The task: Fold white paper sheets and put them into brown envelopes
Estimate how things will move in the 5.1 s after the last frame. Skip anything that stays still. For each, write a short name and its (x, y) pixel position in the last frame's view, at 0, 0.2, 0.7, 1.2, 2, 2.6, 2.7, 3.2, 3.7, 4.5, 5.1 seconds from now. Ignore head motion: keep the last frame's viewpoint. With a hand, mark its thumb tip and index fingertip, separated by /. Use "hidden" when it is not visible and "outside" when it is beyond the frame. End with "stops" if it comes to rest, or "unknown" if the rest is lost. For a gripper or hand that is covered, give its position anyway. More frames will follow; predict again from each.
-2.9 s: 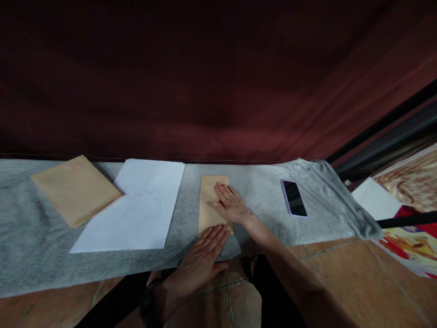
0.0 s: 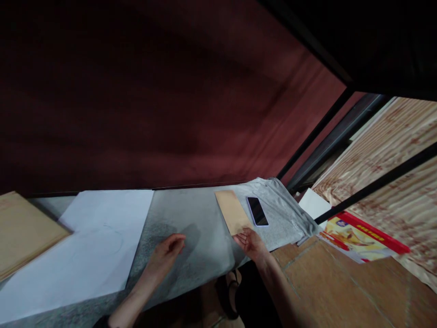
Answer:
white paper sheet: (89, 248) (89, 248) (93, 244) (92, 245) (169, 237) (181, 239) (181, 239) (181, 239) (181, 239) (181, 239) (181, 243)
left hand: (185, 240)/(187, 240) (181, 241)/(183, 240) (144, 242)/(138, 230) (133, 244)/(129, 241) (196, 241)/(199, 240) (187, 244)/(182, 226) (187, 245)/(185, 228) (177, 245)/(171, 229) (182, 262)/(182, 238) (180, 223)/(177, 209) (175, 213)/(170, 203)

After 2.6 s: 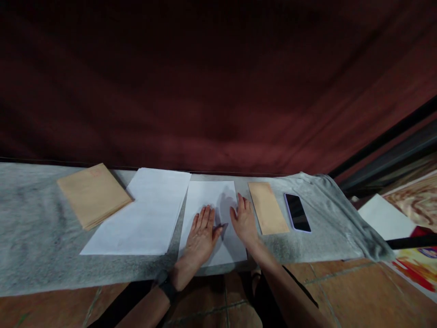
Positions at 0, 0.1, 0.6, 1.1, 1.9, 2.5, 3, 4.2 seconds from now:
left hand: (218, 228)/(214, 211) (218, 230)/(217, 212) (209, 228)/(204, 211) (213, 244)/(214, 223) (213, 208)/(210, 194) (208, 197)/(204, 186) (208, 202)/(202, 191) (213, 243)/(217, 223)
right hand: (231, 210)/(234, 196) (223, 214)/(224, 199) (223, 223)/(229, 206) (218, 242)/(220, 220) (221, 205)/(223, 194) (218, 196)/(222, 186) (227, 201)/(233, 191) (214, 241)/(216, 220)

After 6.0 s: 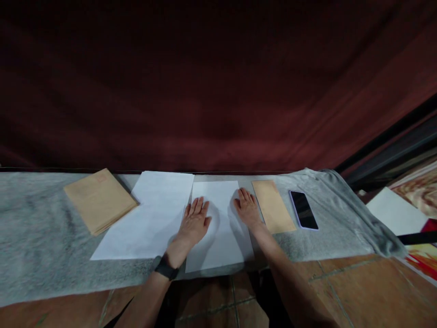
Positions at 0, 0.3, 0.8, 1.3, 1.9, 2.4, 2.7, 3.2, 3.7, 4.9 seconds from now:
white paper sheet: (218, 223) (219, 222) (220, 219) (220, 218) (217, 212) (219, 209) (219, 211) stops
left hand: (207, 220)/(206, 205) (202, 273)/(220, 240) (194, 259)/(213, 240) (200, 243)/(202, 237) (202, 219)/(200, 222) (196, 212)/(192, 220) (195, 214)/(192, 220) (194, 213)/(193, 220) (194, 215)/(192, 220) (224, 216)/(216, 202)
right hand: (236, 201)/(237, 192) (244, 215)/(238, 203) (253, 235)/(239, 216) (248, 237)/(248, 243) (244, 219)/(247, 227) (243, 212)/(243, 219) (243, 212)/(242, 219) (243, 212)/(244, 218) (245, 214)/(246, 213) (217, 224)/(215, 207)

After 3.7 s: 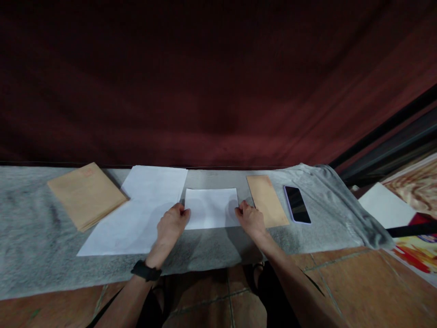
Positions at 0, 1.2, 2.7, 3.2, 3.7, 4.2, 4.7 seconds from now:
left hand: (187, 210)/(185, 215) (217, 211)/(210, 198) (205, 204)/(201, 191) (199, 207)/(192, 193) (212, 225)/(216, 206) (207, 221)/(200, 204) (210, 214)/(207, 197)
right hand: (238, 209)/(240, 209) (210, 219)/(208, 202) (212, 203)/(217, 191) (226, 205)/(233, 192) (213, 222)/(215, 205) (225, 220)/(232, 203) (222, 210)/(228, 196)

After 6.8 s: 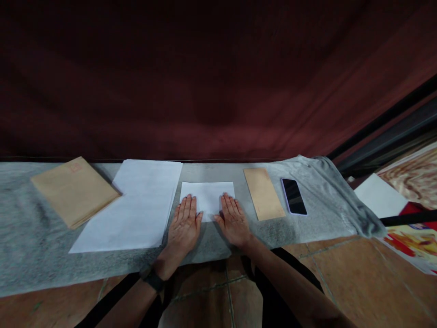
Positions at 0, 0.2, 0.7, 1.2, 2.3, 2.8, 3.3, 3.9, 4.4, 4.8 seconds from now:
left hand: (200, 215)/(195, 199) (197, 215)/(190, 199) (205, 226)/(204, 205) (213, 234)/(209, 212) (213, 215)/(215, 198) (207, 201)/(205, 188) (200, 198)/(195, 185) (205, 211)/(206, 194) (200, 209)/(195, 193) (203, 203)/(198, 189)
right hand: (215, 217)/(222, 198) (221, 214)/(227, 197) (216, 222)/(221, 202) (217, 229)/(222, 208) (211, 204)/(213, 193) (213, 199)/(218, 186) (222, 197)/(230, 184) (207, 212)/(210, 195) (219, 207)/(226, 191) (219, 200)/(226, 186)

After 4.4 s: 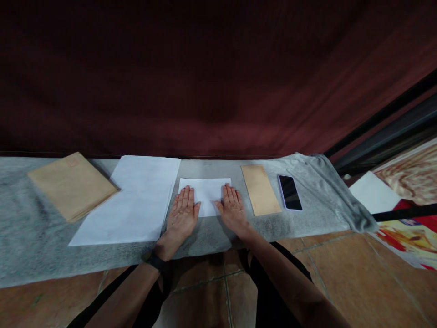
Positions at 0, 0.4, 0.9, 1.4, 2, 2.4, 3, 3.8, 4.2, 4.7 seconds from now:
left hand: (198, 205)/(193, 189) (200, 198)/(195, 185) (203, 193)/(201, 180) (200, 193)/(191, 181) (204, 215)/(207, 197) (202, 213)/(196, 196) (206, 210)/(203, 194) (203, 192)/(198, 180) (200, 195)/(192, 182) (204, 213)/(203, 195)
right hand: (217, 203)/(224, 187) (216, 195)/(223, 182) (207, 191)/(213, 181) (219, 193)/(228, 180) (204, 213)/(208, 196) (217, 209)/(223, 192) (214, 204)/(218, 190) (210, 191)/(217, 179) (221, 192)/(228, 180) (209, 209)/(213, 191)

